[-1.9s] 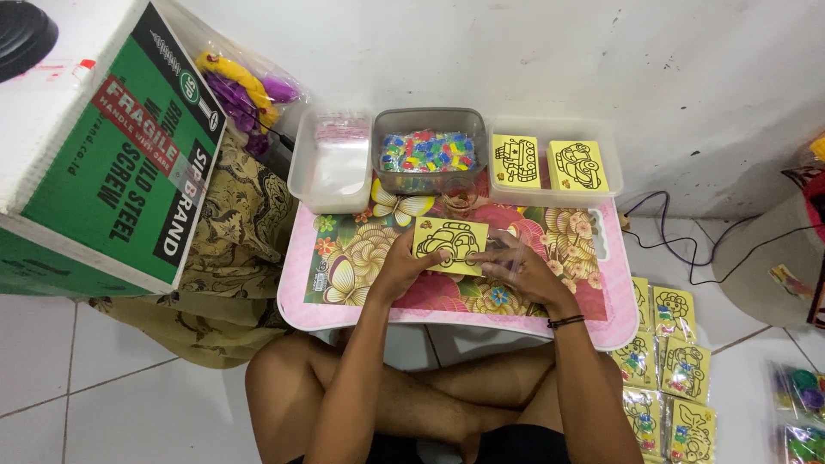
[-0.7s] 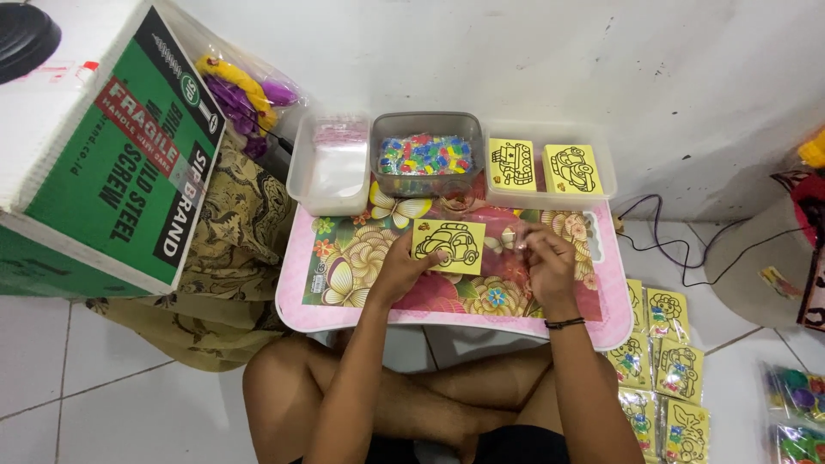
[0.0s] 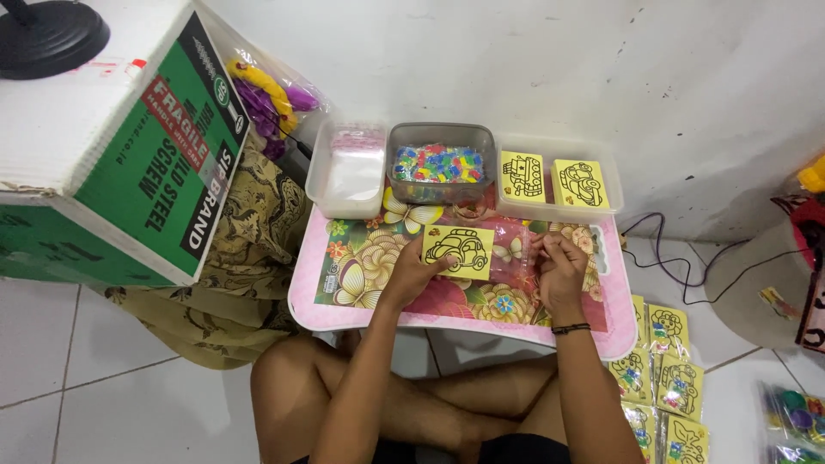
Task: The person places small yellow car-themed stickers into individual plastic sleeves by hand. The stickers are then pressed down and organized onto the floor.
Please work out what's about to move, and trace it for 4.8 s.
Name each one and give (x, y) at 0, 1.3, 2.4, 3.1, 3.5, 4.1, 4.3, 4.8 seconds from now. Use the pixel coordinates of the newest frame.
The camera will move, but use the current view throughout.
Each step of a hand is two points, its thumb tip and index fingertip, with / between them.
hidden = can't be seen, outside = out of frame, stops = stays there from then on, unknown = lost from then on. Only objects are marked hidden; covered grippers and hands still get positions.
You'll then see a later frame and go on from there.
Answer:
small packet of multicolored pieces: hidden hidden (440, 162) (489, 173) (525, 248) (524, 252) (510, 251) (473, 250)
right hand: (547, 238)/(537, 248) (438, 167)/(423, 174) (454, 165)/(449, 167) (514, 171)/(507, 161) (542, 250)/(541, 242) (540, 254)/(539, 242) (527, 253)/(527, 242) (493, 247)/(507, 237)

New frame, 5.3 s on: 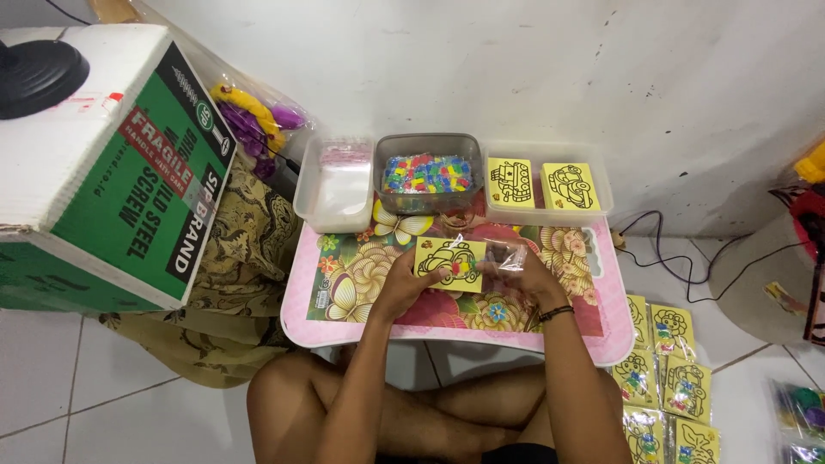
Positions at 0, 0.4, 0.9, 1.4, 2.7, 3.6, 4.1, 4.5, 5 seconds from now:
yellow car sticker card in clear plastic sleeve: (451, 263) (454, 266) (457, 281) stops
left hand: (445, 271)/(437, 260) (450, 277)/(443, 262) (452, 273)/(451, 268) (449, 271)/(448, 270) (449, 275)/(444, 279) stops
right hand: (475, 274)/(477, 250) (472, 261)/(491, 267) (472, 270)/(487, 278) (476, 276)/(480, 275) stops

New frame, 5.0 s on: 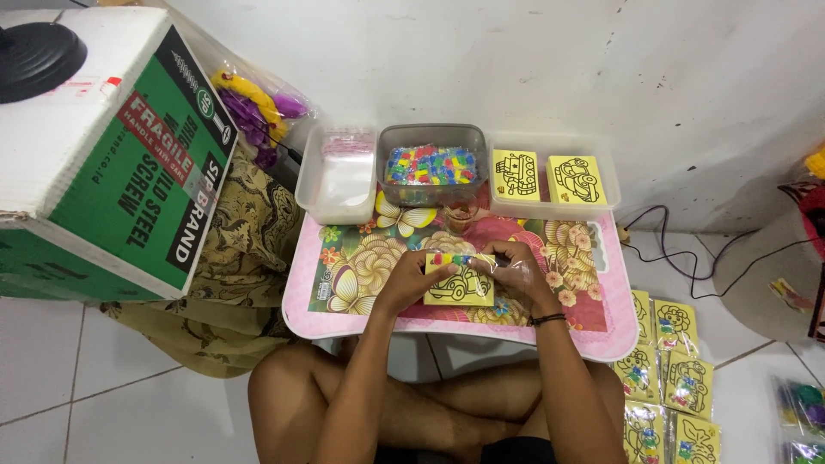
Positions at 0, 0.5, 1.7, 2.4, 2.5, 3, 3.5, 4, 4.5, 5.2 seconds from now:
yellow car sticker card in clear plastic sleeve: (459, 280) (459, 280) (462, 253) (457, 252) (457, 252) (455, 250) (456, 249) (456, 251) (463, 250) (464, 247)
left hand: (452, 272)/(450, 274) (449, 271)/(447, 274) (454, 267)/(438, 259) (451, 270)/(450, 254) (452, 271)/(449, 254) (457, 264)/(450, 250) (465, 261)/(450, 250) (461, 265)/(451, 254) (449, 268)/(455, 258) (449, 267)/(455, 254)

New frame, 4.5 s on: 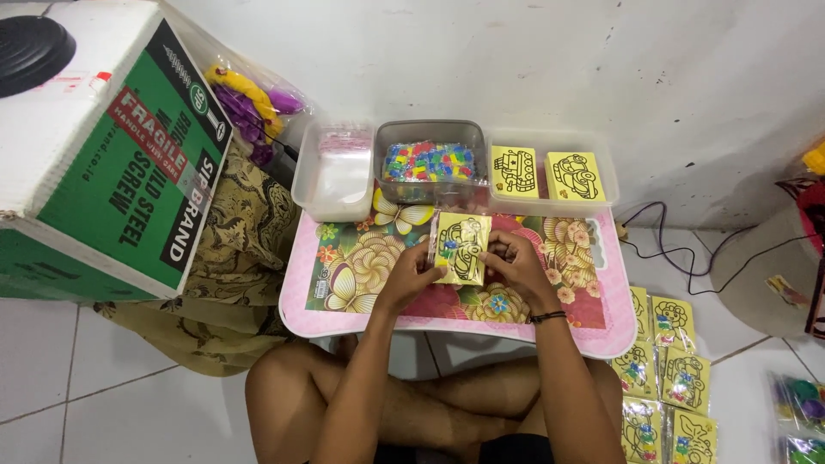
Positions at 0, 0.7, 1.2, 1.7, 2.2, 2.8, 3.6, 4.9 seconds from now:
yellow car sticker card in clear plastic sleeve: (462, 247) (462, 245) (457, 254) (455, 254) (457, 255) (457, 257) (458, 272) (464, 270)
small packet of multicolored pieces: (447, 251) (449, 250) (445, 263) (444, 264) (445, 266) (447, 267) (448, 281) (454, 277)
left hand: (447, 266)/(453, 256) (448, 265)/(453, 252) (441, 247)/(442, 247) (441, 246)/(442, 244) (444, 249)/(448, 251) (443, 251)/(451, 248) (440, 249)/(434, 225) (437, 246)/(443, 232)
right hand: (479, 256)/(480, 249) (481, 257)/(481, 249) (479, 266)/(478, 257) (479, 266)/(479, 256) (478, 260)/(479, 254) (487, 247)/(490, 219) (479, 261)/(480, 213) (481, 253)/(480, 229)

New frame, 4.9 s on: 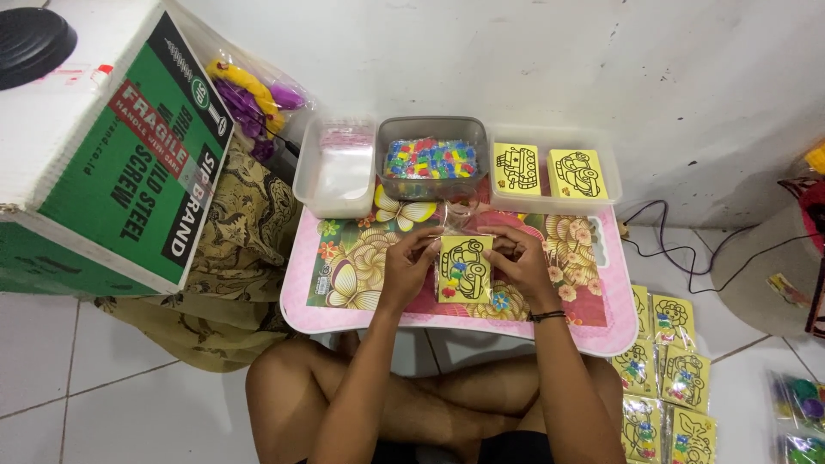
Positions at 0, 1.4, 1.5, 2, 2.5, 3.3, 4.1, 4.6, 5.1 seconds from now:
left hand: (439, 244)/(444, 230) (439, 242)/(444, 238) (437, 240)/(445, 236) (439, 240)/(444, 249) (439, 239)/(443, 248) stops
right hand: (483, 252)/(482, 228) (492, 239)/(487, 240) (493, 239)/(487, 239) (494, 236)/(490, 228) (486, 241)/(488, 226) (487, 257)/(488, 213) (482, 257)/(488, 211) (479, 251)/(489, 210) (489, 242)/(499, 200)

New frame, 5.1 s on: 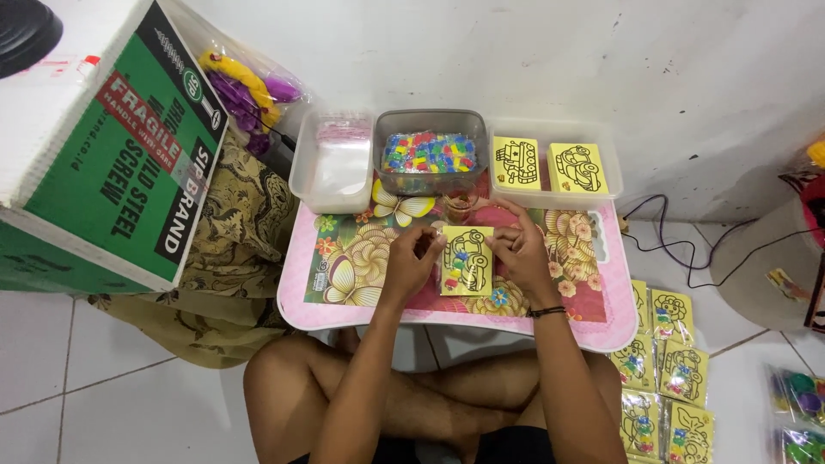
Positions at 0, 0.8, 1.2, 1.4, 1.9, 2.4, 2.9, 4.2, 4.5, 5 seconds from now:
yellow car sticker card in clear plastic sleeve: (467, 260) (468, 262) (468, 261) (466, 261) (468, 269) (467, 270) (478, 263) (750, 358) (741, 362) (692, 380)
small packet of multicolored pieces: (456, 268) hidden hidden hidden (459, 274) (456, 276) (468, 269) (732, 361) (728, 365) (685, 382)
left hand: (445, 237)/(439, 239) (465, 254)/(465, 236) (466, 253)/(464, 234) (466, 254)/(461, 237) (446, 255)/(446, 217) (445, 253)/(443, 219) (447, 245)/(450, 230) (450, 259)/(453, 255) (446, 259)/(450, 254) (437, 260)/(438, 256)
right hand: (488, 239)/(499, 196) (472, 248)/(471, 227) (473, 248)/(475, 226) (471, 251)/(472, 228) (470, 262)/(489, 212) (486, 252)/(496, 213) (497, 242)/(498, 247) (787, 351)/(796, 351) (777, 354)/(778, 358) (720, 370)/(721, 376)

